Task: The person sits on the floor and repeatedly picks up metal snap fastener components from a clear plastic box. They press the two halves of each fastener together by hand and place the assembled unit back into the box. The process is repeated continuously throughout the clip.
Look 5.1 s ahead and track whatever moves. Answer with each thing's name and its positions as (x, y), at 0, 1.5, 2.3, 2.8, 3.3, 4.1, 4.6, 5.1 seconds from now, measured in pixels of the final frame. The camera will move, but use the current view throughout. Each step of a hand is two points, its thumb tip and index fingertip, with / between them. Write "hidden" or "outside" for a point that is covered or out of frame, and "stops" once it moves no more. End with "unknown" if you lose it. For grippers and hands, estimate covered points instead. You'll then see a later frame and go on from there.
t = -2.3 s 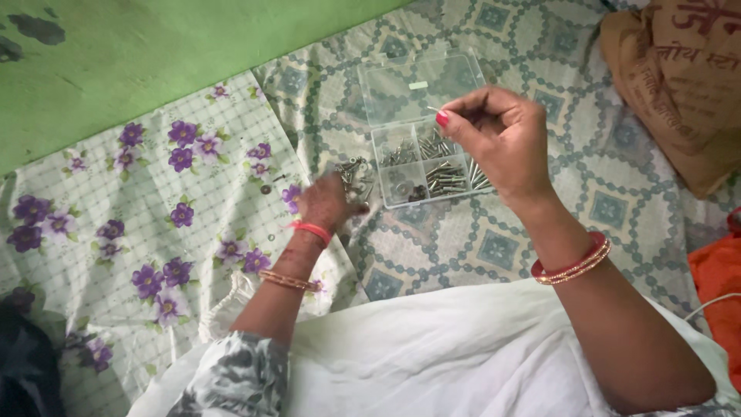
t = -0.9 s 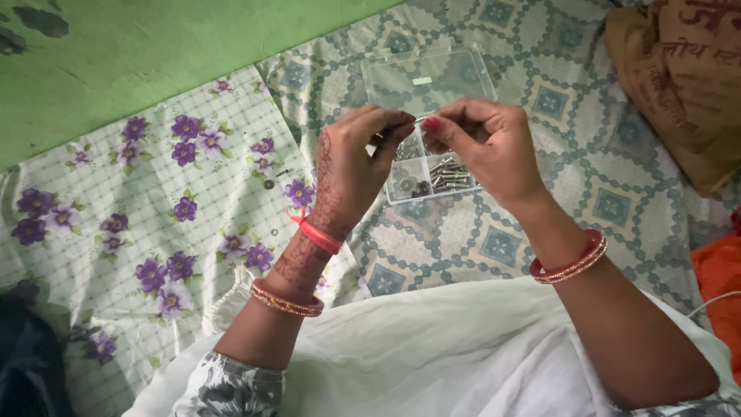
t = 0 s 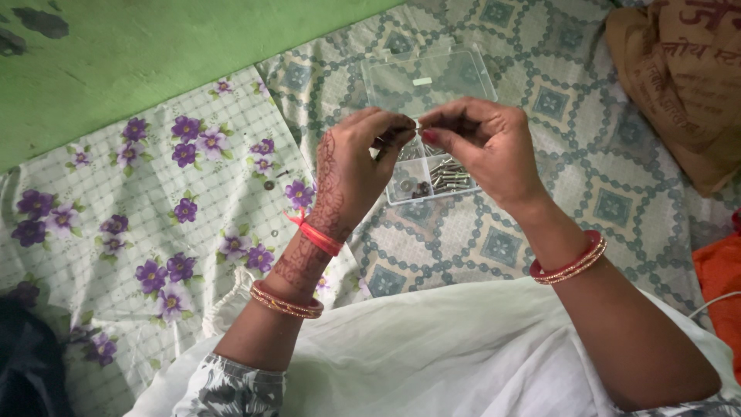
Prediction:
left hand: (411, 133)/(409, 125) (406, 130)/(406, 117) (409, 128)/(415, 115) (407, 140)/(417, 117) (406, 132)/(414, 118) (399, 125)/(397, 113) (324, 181)/(322, 163) (330, 175)/(337, 165)
right hand: (430, 132)/(425, 119) (425, 138)/(423, 127) (432, 127)/(426, 122) (433, 131)/(428, 127) (435, 122)/(432, 121) (438, 117)/(435, 117) (400, 128)/(404, 125) (403, 132)/(404, 132)

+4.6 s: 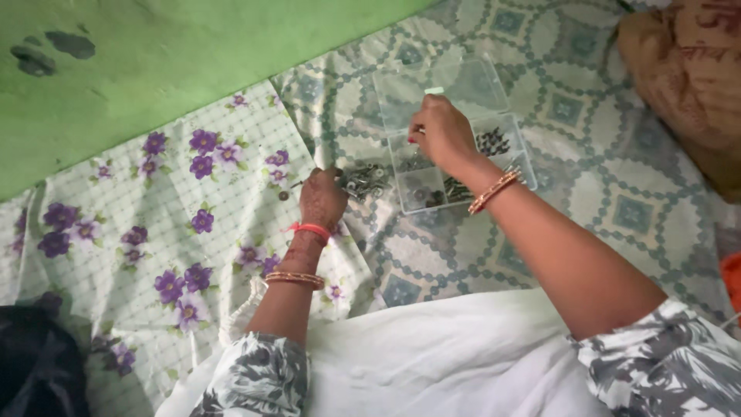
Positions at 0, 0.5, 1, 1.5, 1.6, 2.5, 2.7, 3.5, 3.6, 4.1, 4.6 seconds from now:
small silver screw: hidden hidden hidden (450, 140) (449, 146) (439, 127) stops
left hand: (342, 189)/(340, 172) (348, 183)/(354, 173) (345, 187)/(350, 185) (358, 186)/(352, 179) (357, 189)/(354, 179) (428, 132)/(429, 101) (422, 133)/(426, 118) (429, 139)/(433, 125) (429, 139)/(430, 126) (419, 144)/(429, 125) (420, 142)/(428, 124)
right hand: (414, 137)/(418, 134) (417, 141)/(418, 141) (412, 129)/(420, 123) (457, 138)/(458, 133) (454, 150)/(454, 143) (453, 130)/(448, 128) (450, 134)/(447, 126) (450, 136)/(446, 132) stops

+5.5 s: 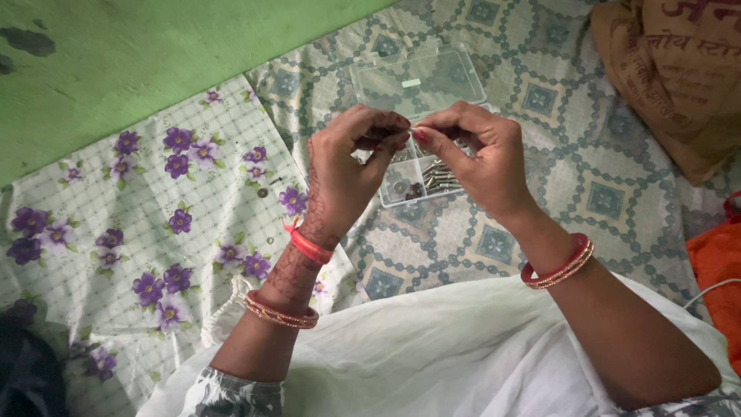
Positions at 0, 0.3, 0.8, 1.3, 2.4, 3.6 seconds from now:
small silver screw: (412, 130) (413, 132) (447, 125) (453, 129) (414, 132) (416, 133)
left hand: (402, 138)/(401, 123) (398, 140)/(403, 124) (360, 162)/(361, 158) (347, 192)/(355, 184) (401, 136)/(400, 128) (400, 139)/(403, 124)
right hand: (422, 137)/(419, 129) (422, 138)/(415, 128) (457, 126)/(454, 126) (460, 130)/(460, 127) (430, 128)/(421, 124) (426, 134)/(420, 129)

